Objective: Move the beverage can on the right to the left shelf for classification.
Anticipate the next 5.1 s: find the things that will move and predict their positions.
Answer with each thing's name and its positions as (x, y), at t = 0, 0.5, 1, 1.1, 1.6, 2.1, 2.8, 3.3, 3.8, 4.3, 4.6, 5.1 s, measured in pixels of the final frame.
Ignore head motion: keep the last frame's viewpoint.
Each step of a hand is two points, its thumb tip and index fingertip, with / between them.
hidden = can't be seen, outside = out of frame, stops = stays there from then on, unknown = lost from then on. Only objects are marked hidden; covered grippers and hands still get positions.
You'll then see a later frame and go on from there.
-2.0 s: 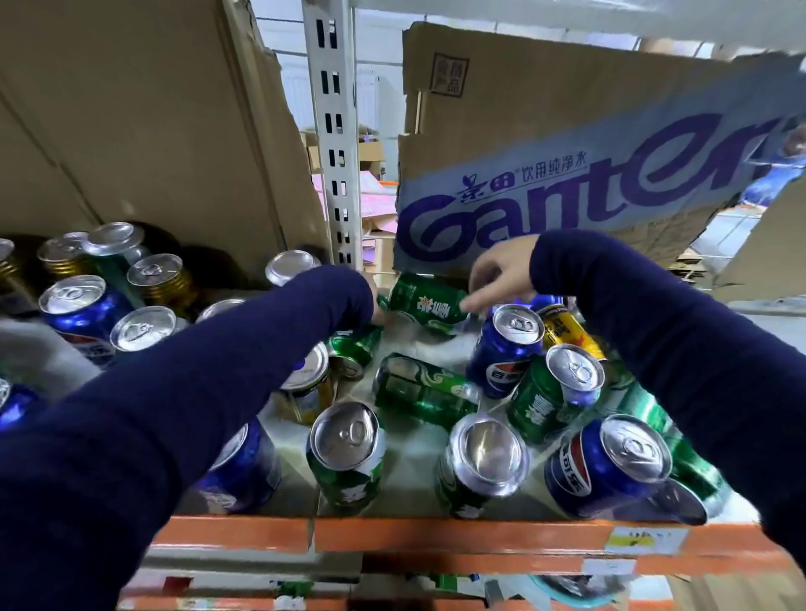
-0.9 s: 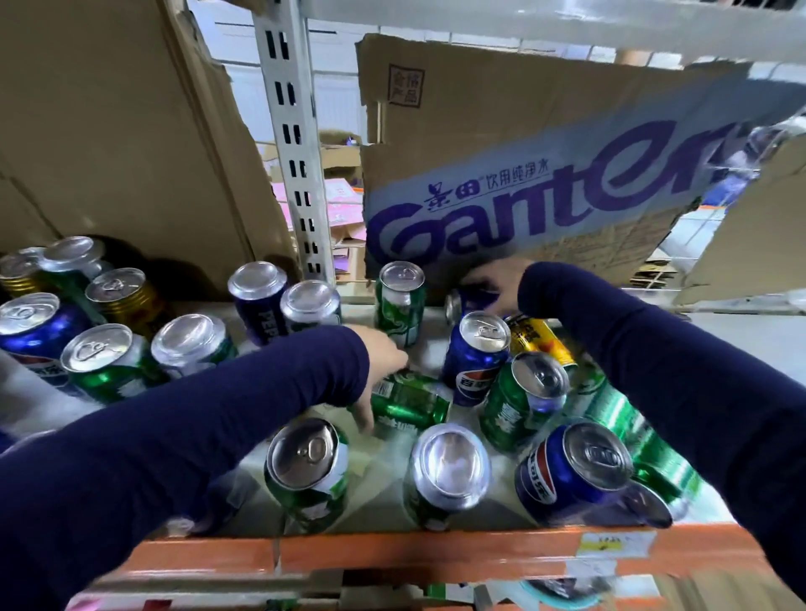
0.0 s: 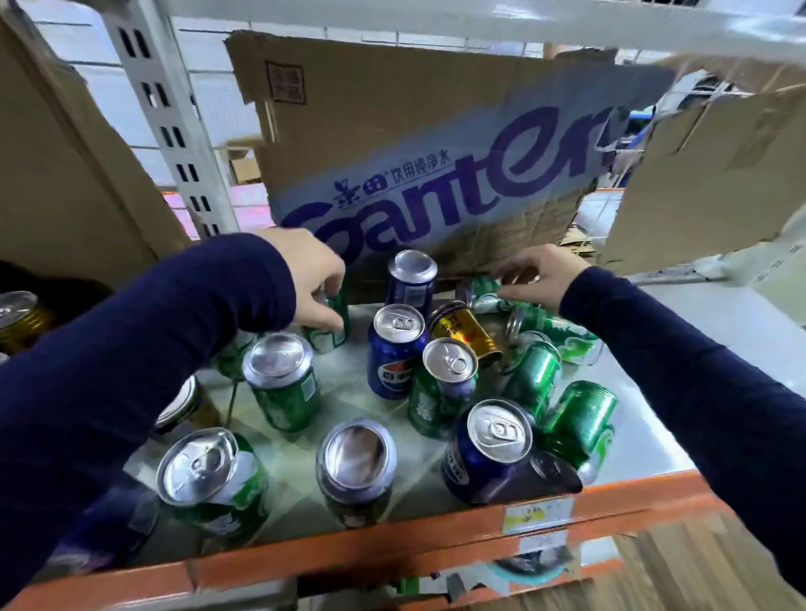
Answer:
gold drink can: (463, 333) (479, 343) (486, 323) (488, 323) (488, 333) (488, 333) (488, 333) (488, 333) (488, 333) (488, 333) hidden hidden
green Sprite can: (557, 334) (574, 328) (621, 341) stops
gold drink can with blue dot: hidden (574, 300) (574, 300) (569, 302) (568, 304) (630, 283) (637, 298) (637, 298) (637, 298) (637, 298) (637, 298) hidden
green Sprite can: (489, 294) (489, 294) (489, 294) (489, 294) (489, 300) (502, 310) (498, 299) (508, 284) stops
green Sprite can: (577, 426) (577, 426) (577, 426) (577, 426) (577, 426) (577, 426) (579, 427) (623, 408) (643, 412) (624, 422) stops
green Sprite can: (530, 377) (530, 377) (530, 377) (530, 377) (530, 377) (530, 377) (530, 377) (529, 389) (550, 385) (552, 370) stops
left hand: (352, 318)/(342, 287) (462, 333)/(494, 327) (475, 342)/(498, 301) (475, 345)/(494, 297) (525, 282)/(510, 264) (537, 319)/(520, 275) (535, 307)/(510, 251) (572, 368)/(538, 334) (569, 393)/(553, 332) (535, 360)/(527, 326) (249, 475)/(250, 433) unknown
right hand: (502, 301)/(498, 280) (573, 352)/(580, 306) (605, 292)/(605, 285) (596, 298)/(595, 279) (592, 306)/(579, 283) (608, 288)/(622, 265) (606, 392)/(609, 390) (609, 428)/(648, 393) (635, 409)/(661, 397) (609, 370)/(606, 363) (419, 419)/(416, 398) outside

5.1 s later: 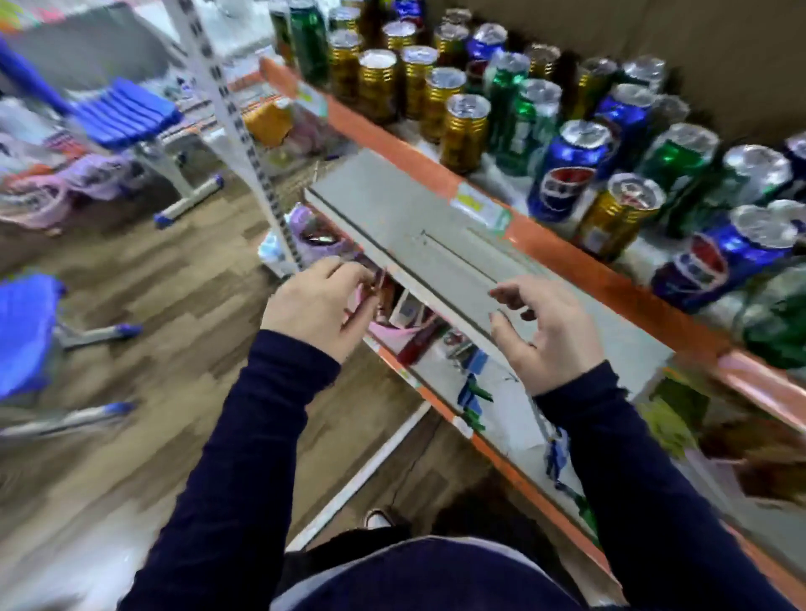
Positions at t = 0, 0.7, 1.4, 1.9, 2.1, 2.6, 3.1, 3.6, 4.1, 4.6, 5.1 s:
green Sprite can: (309, 42) (309, 42) (309, 42) (298, 21) outside outside (539, 78) (766, 61) (717, 137) stops
blue Pepsi can: (407, 10) (407, 10) (407, 10) (395, 12) outside outside (660, 156) outside outside outside outside
left hand: (375, 297)/(366, 289) (265, 147)/(264, 147) (302, 15)/outside (295, 11)/outside outside outside (586, 40)/(597, 36) (798, 68)/(793, 16) (781, 125)/(734, 132) outside outside
right hand: (498, 310)/(492, 294) (347, 124)/(345, 118) outside (377, 5)/outside outside outside (657, 122)/(755, 113) outside outside outside outside

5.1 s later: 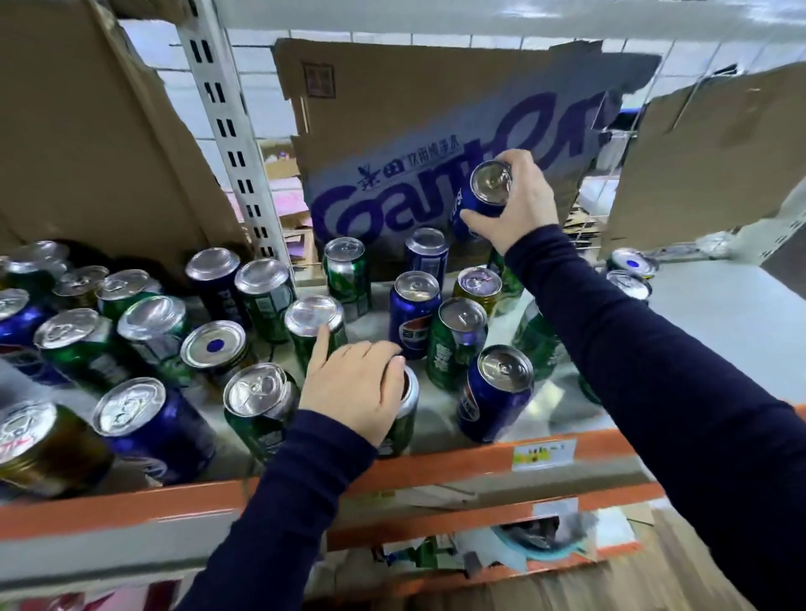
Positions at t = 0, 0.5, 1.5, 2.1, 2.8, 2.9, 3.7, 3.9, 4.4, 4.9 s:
green Sprite can: (538, 340) (538, 340) (413, 227) outside (33, 403) (26, 406) (14, 409) stops
blue Pepsi can: (482, 198) (465, 252) hidden (468, 244) stops
green Sprite can: (398, 409) (398, 407) (216, 343) outside outside outside outside stops
blue Pepsi can: outside outside outside outside outside outside outside outside (80, 374) (391, 360)
blue Pepsi can: (154, 430) (154, 430) (154, 430) (154, 430) (154, 430) (154, 430) (160, 435) (154, 444) (338, 435) (542, 283)
left hand: (396, 357)/(398, 355) (392, 352)/(397, 359) (261, 309)/(209, 264) outside outside (6, 383)/outside outside outside (87, 334)/(97, 303) (438, 332)/(394, 311)
right hand: (462, 214)/(496, 167) (456, 249)/(469, 223) (390, 211)/(416, 151) outside/(40, 252) (59, 415)/(89, 338) (67, 413)/(95, 344) (90, 457)/(169, 393) (78, 457)/(164, 394) (300, 440)/(350, 360) (515, 292)/(553, 244)

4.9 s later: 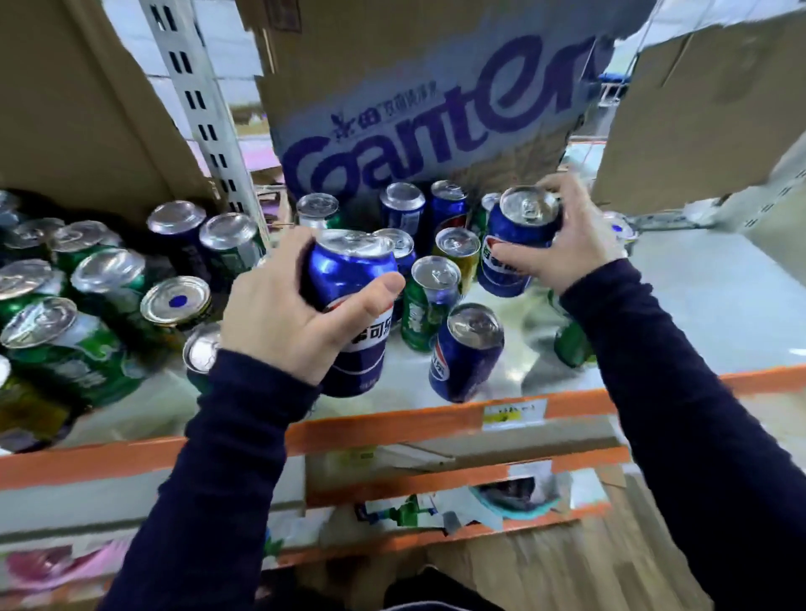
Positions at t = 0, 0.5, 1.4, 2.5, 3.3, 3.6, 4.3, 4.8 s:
green Sprite can: (574, 344) (574, 344) (600, 319) (94, 296) (79, 389) (101, 381) (114, 379) (114, 379)
blue Pepsi can: (350, 311) (381, 317) stops
blue Pepsi can: (518, 241) (501, 271) stops
green Sprite can: (429, 301) (429, 301) (435, 293) outside outside outside hidden hidden
gold drink can: (2, 403) (2, 403) (2, 403) (2, 403) (2, 403) (2, 403) (10, 397) outside
gold drink can with blue dot: (180, 311) (180, 311) (180, 311) (180, 311) (180, 311) (180, 311) (176, 309) (111, 244)
left hand: (393, 276)/(353, 259) (429, 313)/(377, 284) (458, 309)/(444, 246) outside outside outside outside outside
right hand: (487, 248)/(529, 198) (493, 279)/(520, 232) (567, 323)/(626, 283) (11, 293)/(73, 205) (12, 420)/(66, 370) (32, 399)/(80, 350) (161, 350)/(179, 273) (86, 273)/(113, 187)

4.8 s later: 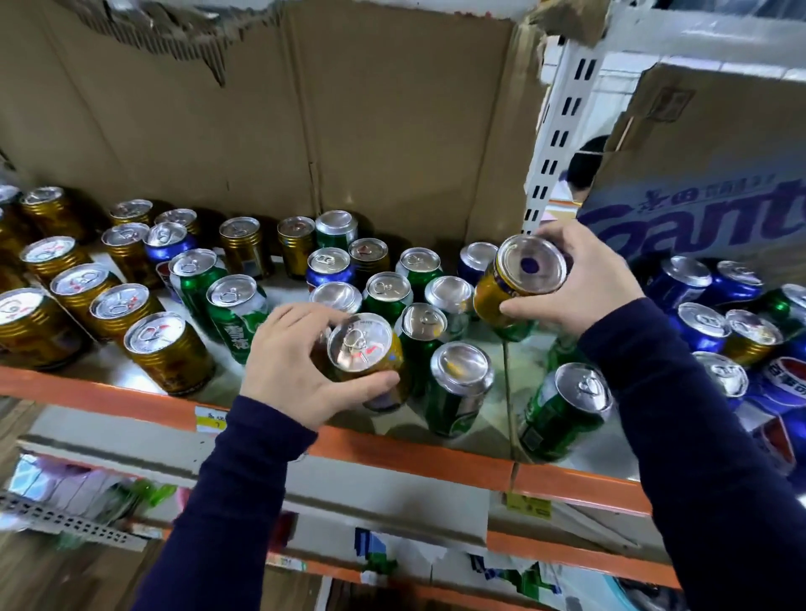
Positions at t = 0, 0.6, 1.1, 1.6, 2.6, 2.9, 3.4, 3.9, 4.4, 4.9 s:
gold drink can: (366, 362) (128, 336) outside outside outside outside outside hidden hidden hidden
gold drink can with blue dot: (519, 283) (264, 285) outside (43, 241) (25, 236) (25, 236) (25, 236) hidden hidden hidden
blue Pepsi can: (169, 248) (169, 248) (169, 248) (169, 248) (169, 248) (171, 258) (130, 216) (245, 239) (334, 281) (379, 268)
green Sprite can: (200, 289) (200, 289) (200, 289) (200, 289) (199, 286) (203, 289) (204, 229) (451, 257) (491, 329) (494, 335)
left hand: (394, 375)/(351, 328) (90, 283)/(124, 293) outside outside (75, 219)/(86, 195) (165, 253)/(166, 226) (108, 194)/(127, 175) (236, 191)/(236, 188) (335, 241)/(325, 233) (391, 223)/(381, 217)
right hand: (499, 304)/(528, 238) (233, 277)/(269, 228) outside/(16, 158) (14, 246)/(59, 214) (151, 287)/(197, 244) (157, 290)/(211, 254) (159, 206)/(202, 179) (408, 225)/(471, 192) (456, 326)/(496, 300) (500, 322)/(510, 310)

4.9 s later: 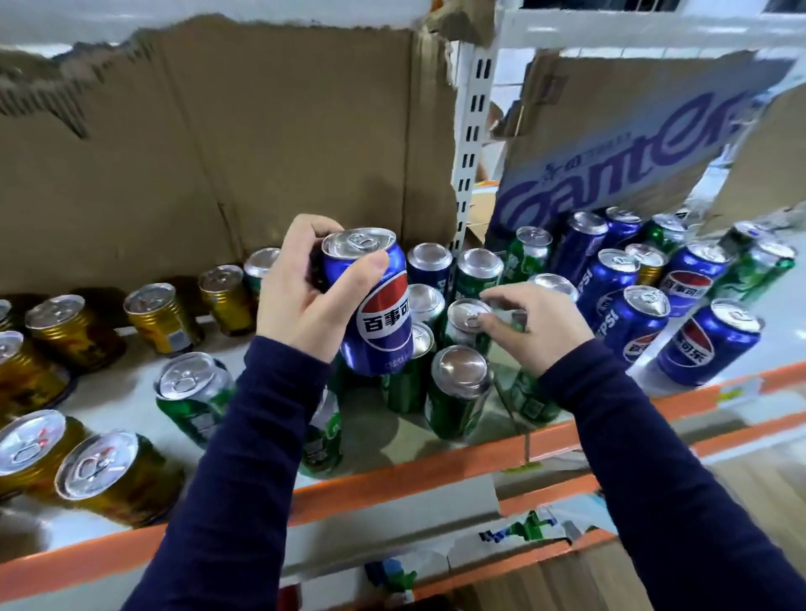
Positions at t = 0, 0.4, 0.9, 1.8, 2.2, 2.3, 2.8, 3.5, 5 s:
gold drink can: (645, 263) (645, 263) (645, 263) (645, 263) (652, 260) (651, 259) (681, 213) (347, 288) outside
gold drink can with blue dot: (740, 238) (740, 238) (740, 238) (740, 238) (743, 234) (749, 230) (775, 187) (472, 255) (94, 388)
blue Pepsi can: (368, 301) (582, 264) (729, 247) (660, 297) (660, 297) (660, 297) (660, 297) hidden hidden
left hand: (386, 255)/(361, 250) (647, 216)/(597, 209) (796, 227)/(735, 213) (682, 233)/(647, 226) (679, 266)/(633, 250) (673, 275)/(632, 248) (701, 198)/(649, 189) (348, 226)/(311, 250) outside
right hand: (485, 315)/(486, 301) (696, 289)/(683, 284) (793, 321)/(779, 311) (781, 229)/(785, 221) (735, 242)/(748, 227) (738, 236)/(754, 221) (778, 174)/(770, 153) (469, 236)/(450, 208) (239, 297)/(236, 276)

